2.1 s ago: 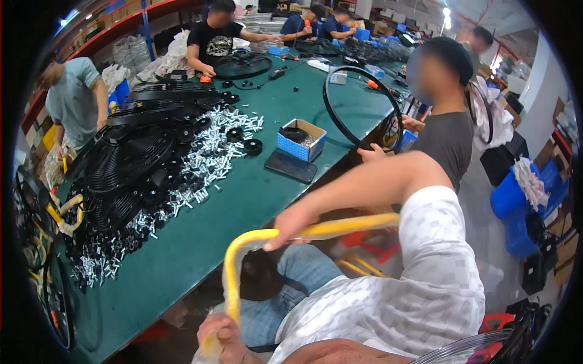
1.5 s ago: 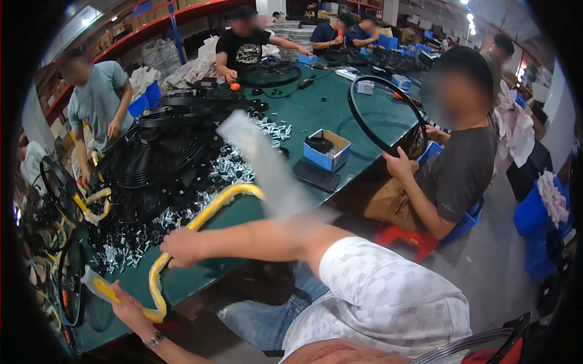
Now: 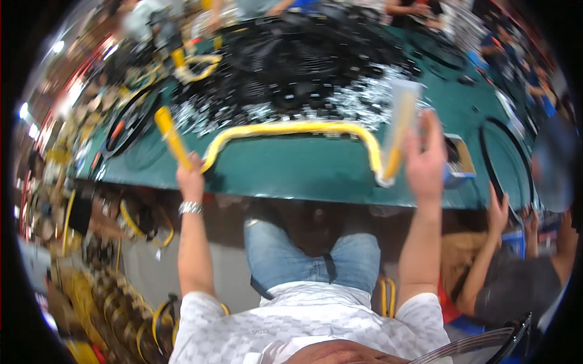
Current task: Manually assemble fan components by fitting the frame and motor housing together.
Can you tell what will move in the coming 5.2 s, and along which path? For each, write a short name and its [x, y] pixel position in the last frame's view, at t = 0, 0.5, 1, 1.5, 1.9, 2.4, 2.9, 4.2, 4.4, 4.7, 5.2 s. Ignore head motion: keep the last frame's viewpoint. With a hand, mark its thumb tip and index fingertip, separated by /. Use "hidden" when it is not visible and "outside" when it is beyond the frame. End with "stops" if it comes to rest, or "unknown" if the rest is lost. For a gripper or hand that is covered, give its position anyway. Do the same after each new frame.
yellow U-shaped tube stand: [291, 127] [296, 128] [292, 129] [291, 136] [292, 155] [293, 162] [297, 151] [292, 154] [291, 153] [293, 154] [296, 146]
black fan grille with motor: [359, 15] [359, 15] [359, 15] [359, 15] [348, 20] [351, 17] [359, 18] [369, 44] [370, 50] [371, 57] [354, 76]
left hand: [195, 156]/[195, 155] [193, 157]/[194, 154] [192, 157]/[190, 154] [192, 164]/[189, 162] [185, 173]/[188, 174] [188, 174]/[192, 177] [192, 172]/[193, 171] [190, 172]/[193, 176] [188, 172]/[193, 175] [189, 173]/[193, 176] [196, 171]/[196, 170]
right hand: [409, 134]/[425, 116] [376, 177]/[384, 171] [389, 140]/[397, 134] [420, 125]/[423, 119] [375, 47]/[383, 28] [376, 44]/[386, 20] [384, 44]/[394, 23] [363, 84]/[368, 60] [391, 63]/[404, 41] [392, 39]/[405, 37] [393, 29]/[396, 35]

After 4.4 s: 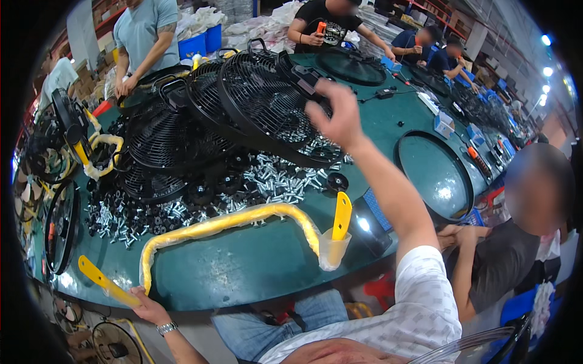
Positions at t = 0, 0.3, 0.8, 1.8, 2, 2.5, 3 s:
yellow U-shaped tube stand: [221, 222] [223, 223] [221, 217] [211, 206] [209, 206] [224, 219] [224, 219]
black fan grille with motor: [281, 107] [282, 106] [267, 143] [325, 103] [393, 118] [504, 227] [492, 288]
left hand: [133, 290]/[138, 290] [134, 290]/[139, 290] [140, 286]/[139, 284] [133, 278]/[129, 276] [132, 279]/[127, 273] [241, 230]/[221, 205] [277, 155]/[289, 137]
right hand: [308, 119]/[320, 87] [304, 80]/[317, 71] [307, 75]/[309, 77] [416, 27]/[432, 26] [501, 73]/[489, 61] [523, 209]/[520, 188] [490, 284]/[486, 265]

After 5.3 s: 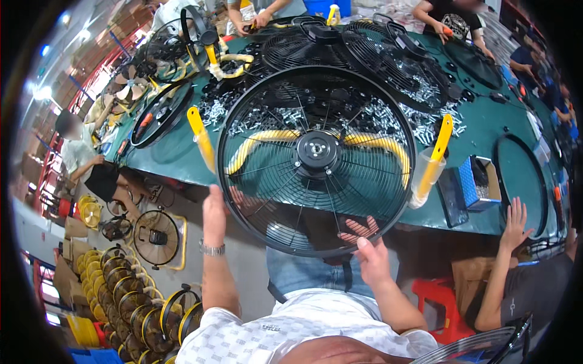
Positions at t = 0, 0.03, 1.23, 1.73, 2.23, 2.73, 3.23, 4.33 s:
yellow U-shaped tube stand: [314, 137] [314, 137] [315, 139] [321, 141] [326, 143] [332, 142] [335, 140] [326, 141]
black fan grille with motor: [316, 161] [316, 161] [312, 167] [314, 167] [317, 176] [326, 177] [329, 176] [333, 177]
left hand: [215, 185]/[231, 184] [211, 183]/[225, 183] [207, 169]/[219, 163] [172, 160]/[197, 141] [214, 158]/[218, 155] [219, 159]/[218, 153] [223, 158]/[222, 153] [223, 155]/[222, 156]
right hand: [360, 240]/[370, 218] [359, 240]/[367, 219] [350, 260]/[367, 229] [344, 258]/[342, 235] [460, 207]/[462, 197] [398, 142]/[394, 131] [404, 139]/[401, 132] [396, 115]/[392, 116]

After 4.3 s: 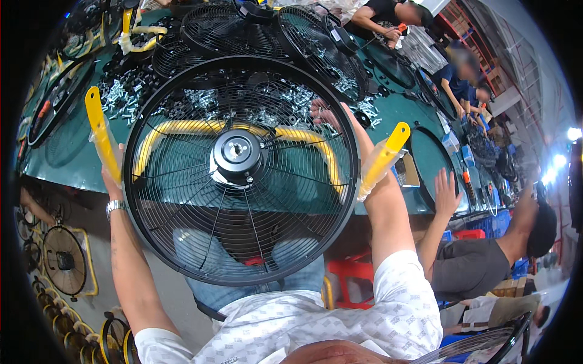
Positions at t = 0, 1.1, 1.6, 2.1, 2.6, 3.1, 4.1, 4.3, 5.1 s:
silver bolt: hidden hidden hidden [275, 201] [255, 180] [211, 174] [140, 124] [131, 130] hidden
small black spacer: hidden hidden [319, 187] [247, 189] [212, 193] [175, 197] hidden hidden hidden
left hand: [121, 150]/[119, 152] [121, 148]/[121, 149] [121, 149]/[121, 146] [120, 167]/[121, 150] [258, 236]/[260, 219] [174, 213]/[176, 186] [133, 125]/[137, 122] [125, 128]/[131, 129] [127, 122]/[128, 131]
right hand: [317, 104]/[312, 104] [332, 103]/[333, 98] [325, 198]/[320, 179] [297, 176]/[286, 161] [270, 193]/[268, 182] [228, 164]/[218, 163] [144, 130]/[149, 127] [134, 131]/[138, 130] [138, 128]/[138, 112]

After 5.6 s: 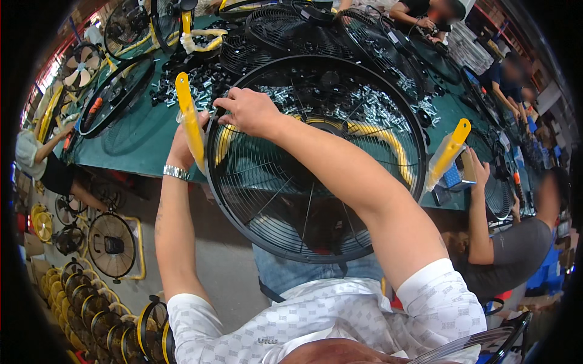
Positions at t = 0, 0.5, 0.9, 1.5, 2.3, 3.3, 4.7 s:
black fan grille with motor: [315, 157] [317, 158] [317, 157] [311, 154] [307, 149] [354, 91] [334, 123]
left hand: [203, 115]/[210, 118] [204, 115]/[208, 111] [205, 114]/[216, 117] [219, 119]/[208, 115] [212, 121]/[203, 120] [216, 31]/[200, 32] [204, 86]/[197, 80]
right hand: [219, 121]/[217, 105] [219, 118]/[217, 104] [218, 118]/[219, 104] [241, 122]/[236, 95] [393, 224]/[381, 198] [480, 198]/[457, 158] [456, 216]/[439, 177]

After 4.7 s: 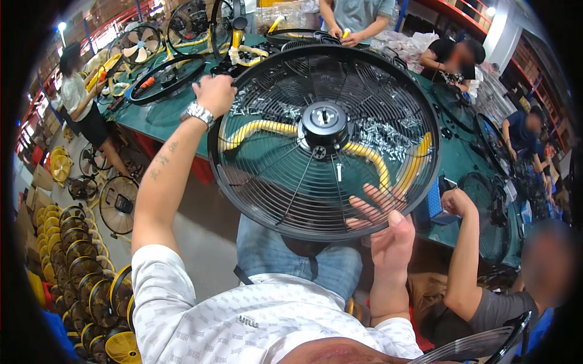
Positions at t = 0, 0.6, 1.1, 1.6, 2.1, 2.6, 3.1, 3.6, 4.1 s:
black fan grille with motor: [323, 138] [325, 125] [328, 128] [327, 120] [320, 121] stops
left hand: [234, 91]/[230, 86] [232, 81]/[229, 72] [231, 89]/[228, 81] [235, 76]/[228, 71] [231, 73]/[232, 70] [232, 70]/[232, 68] [237, 72]/[232, 66] [239, 68]/[237, 68] [236, 72]/[244, 65]
right hand: [395, 211]/[392, 183] [416, 185]/[396, 164] [405, 194]/[399, 170] [425, 186]/[405, 163] [418, 184]/[397, 163] [411, 186]/[393, 164] stops

